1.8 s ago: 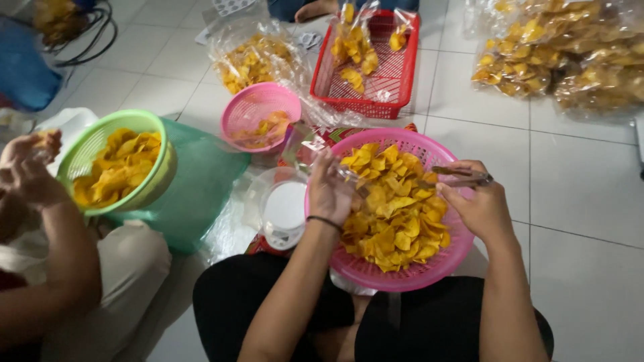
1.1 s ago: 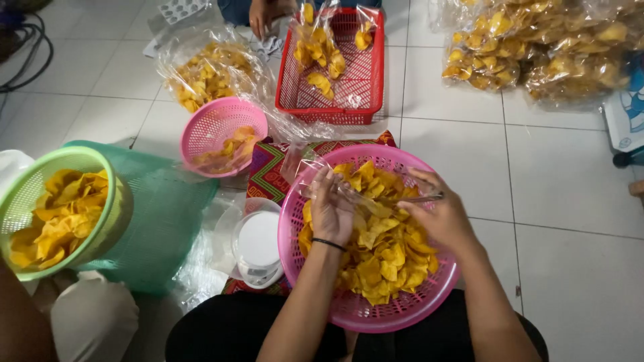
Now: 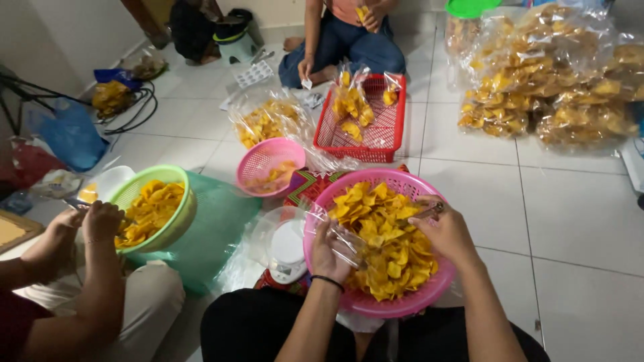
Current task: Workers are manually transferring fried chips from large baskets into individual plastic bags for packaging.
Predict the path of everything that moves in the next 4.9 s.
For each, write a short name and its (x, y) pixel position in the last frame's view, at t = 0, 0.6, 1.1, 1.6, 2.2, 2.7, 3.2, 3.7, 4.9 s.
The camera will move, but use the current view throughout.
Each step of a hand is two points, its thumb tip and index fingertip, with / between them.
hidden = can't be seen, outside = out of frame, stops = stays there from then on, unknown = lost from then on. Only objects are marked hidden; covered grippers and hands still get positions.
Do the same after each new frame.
metal tongs: (428, 210) (473, 203) (438, 218) (430, 235) (450, 239) (457, 244) (447, 242) (400, 236) (442, 258)
small clear plastic bag: (337, 236) (340, 224) (347, 225) (354, 229) (361, 236) (362, 241) (380, 237) (378, 242) (396, 282)
yellow fried chip: hidden (408, 215) (369, 235) (364, 238) (374, 247) (379, 256) (376, 249) hidden hidden
left hand: (326, 218)/(333, 223) (320, 205)/(327, 206) (327, 206)/(332, 206) (333, 209)/(341, 209) (340, 209)/(351, 208) (341, 210)/(355, 207) (366, 220)/(384, 218) (366, 224)/(384, 223) (379, 303)/(379, 262)
right hand: (410, 222)/(416, 200) (477, 211)/(471, 193) (434, 234)/(429, 212) (422, 255)/(415, 235) (444, 260)/(441, 243) (451, 266)/(448, 250) (442, 263)/(437, 249) (393, 252)/(383, 230) (439, 278)/(431, 261)

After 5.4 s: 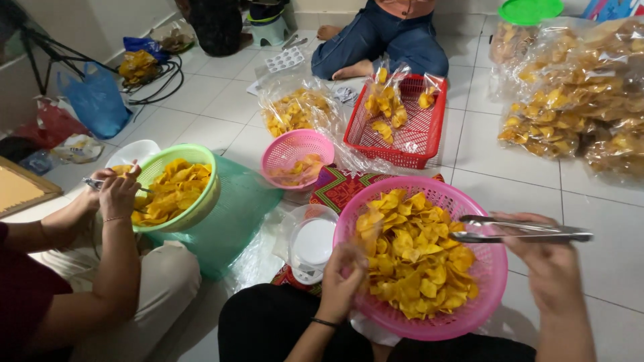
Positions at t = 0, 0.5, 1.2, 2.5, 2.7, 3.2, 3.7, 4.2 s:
metal tongs: (523, 230) (513, 230) (458, 234) (464, 218) (417, 240) (481, 217) (487, 211) (498, 210)
small clear plastic bag: (364, 246) (365, 252) (366, 253) (355, 201) (353, 203) (355, 209) (376, 210) (393, 215)
left hand: (366, 267)/(361, 253) (370, 271)/(358, 254) (373, 275)/(358, 262) (375, 217)/(368, 209) (372, 217)/(365, 208) (375, 221)/(365, 209) (389, 228)/(381, 211) (400, 233)/(386, 215)
right hand: (511, 243)/(516, 216) (500, 235)/(504, 221) (441, 243)/(469, 210) (440, 229)/(454, 205) (404, 248)/(419, 215) (465, 220)/(478, 201) (470, 216)/(484, 199) (482, 212)/(492, 202)

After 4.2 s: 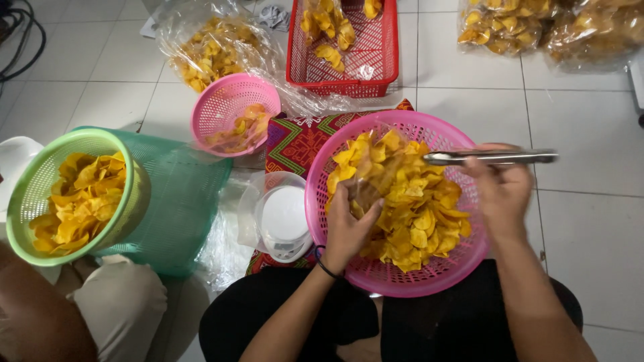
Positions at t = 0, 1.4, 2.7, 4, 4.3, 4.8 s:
metal tongs: (490, 158) (546, 184) (557, 152) (457, 176) (470, 171) (543, 154)
small clear plastic bag: (370, 183) (398, 191) (321, 181) (361, 190) (298, 190) (275, 200)
yellow fried chip: (414, 160) (443, 151) hidden hidden hidden hidden
left hand: (381, 203)/(361, 185) (393, 216)/(369, 187) (332, 182)/(337, 151) (328, 168)/(328, 152) (279, 159)/(283, 180) (286, 189)/(282, 175)
right hand: (472, 163)/(482, 149) (526, 182)/(564, 170) (551, 152)/(561, 140) (461, 176)/(456, 164) (474, 169)/(471, 163) (548, 154)/(537, 147)

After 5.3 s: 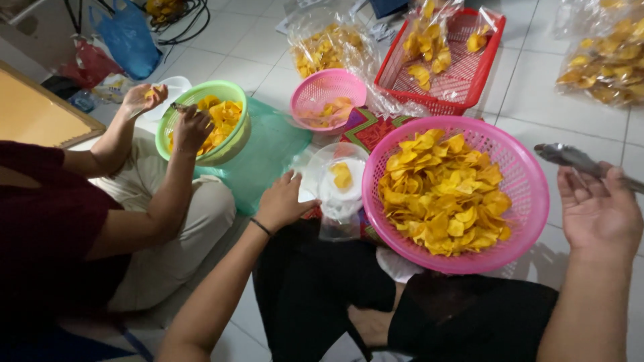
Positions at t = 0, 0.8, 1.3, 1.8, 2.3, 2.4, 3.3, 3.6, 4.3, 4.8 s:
metal tongs: (591, 167) (572, 163) (568, 165) (564, 168) (569, 169) (570, 169) (579, 175) (535, 228) (398, 287) (369, 295)
small clear plastic bag: (341, 196) (341, 196) (341, 196) (341, 196) (341, 196) (341, 196) (341, 196) (341, 196) (334, 206) (341, 230)
left hand: (315, 204)/(310, 203) (326, 213)/(319, 214) (325, 214)/(321, 216) (326, 215)/(320, 214) (327, 211)/(321, 212) (327, 212)/(320, 213) (346, 251)/(324, 208) (342, 237)/(325, 206) (329, 232)/(317, 205) (338, 275)/(333, 244)
right hand: (616, 170)/(603, 162) (606, 172)/(593, 165) (595, 169)/(590, 164) (581, 170)/(579, 163) (582, 170)/(585, 165) (581, 169)/(585, 165) (580, 177)/(597, 169) (531, 233)/(549, 220) (376, 293)/(392, 277) (357, 305)/(362, 290)

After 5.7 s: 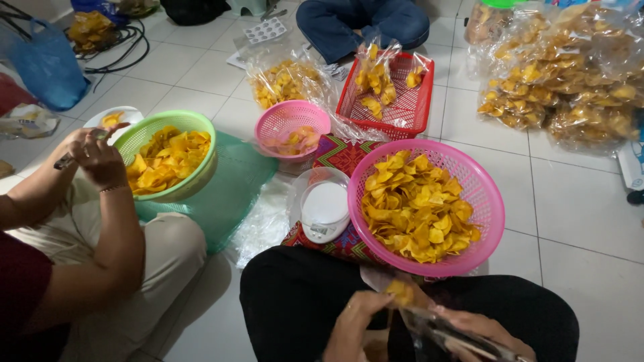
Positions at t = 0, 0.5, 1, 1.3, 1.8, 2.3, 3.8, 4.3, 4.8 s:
metal tongs: (463, 339) (495, 338) (529, 338) (551, 337) (443, 234) (463, 179) (449, 186) (473, 179) (449, 192)
small clear plastic bag: (408, 300) (409, 354) outside (415, 339) (395, 309) (359, 209) (409, 193) (407, 194) (417, 197)
left hand: (403, 356)/(396, 302) (401, 359)/(407, 353) outside (398, 346)/(404, 338) (395, 344)/(392, 337) (380, 230)/(367, 220) (390, 200)/(382, 192) stops

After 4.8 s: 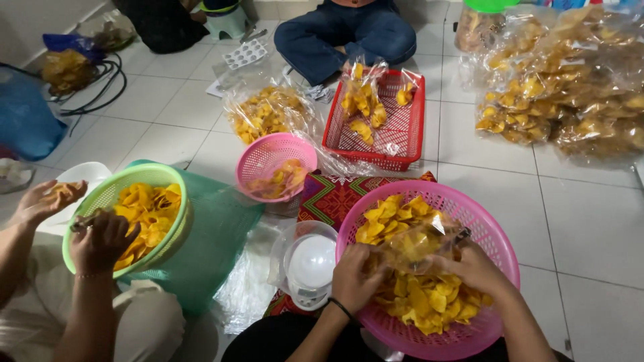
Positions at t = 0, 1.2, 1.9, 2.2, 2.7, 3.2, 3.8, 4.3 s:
metal tongs: (451, 241) (450, 237) (497, 226) (484, 231) (516, 229) (571, 250) (553, 262) (520, 267)
small clear plastic bag: (415, 244) (413, 245) (394, 235) (397, 241) (409, 241) (414, 244) (413, 248) (409, 259)
yellow fried chip: hidden hidden hidden hidden (440, 226) (472, 233) (456, 237) (409, 246)
right hand: (432, 258)/(440, 255) (429, 254)/(433, 244) (473, 231)/(483, 214) (457, 243)/(474, 212) (487, 233)/(493, 223) (573, 255)/(585, 240) (526, 261)/(551, 246) (478, 283)/(489, 251)

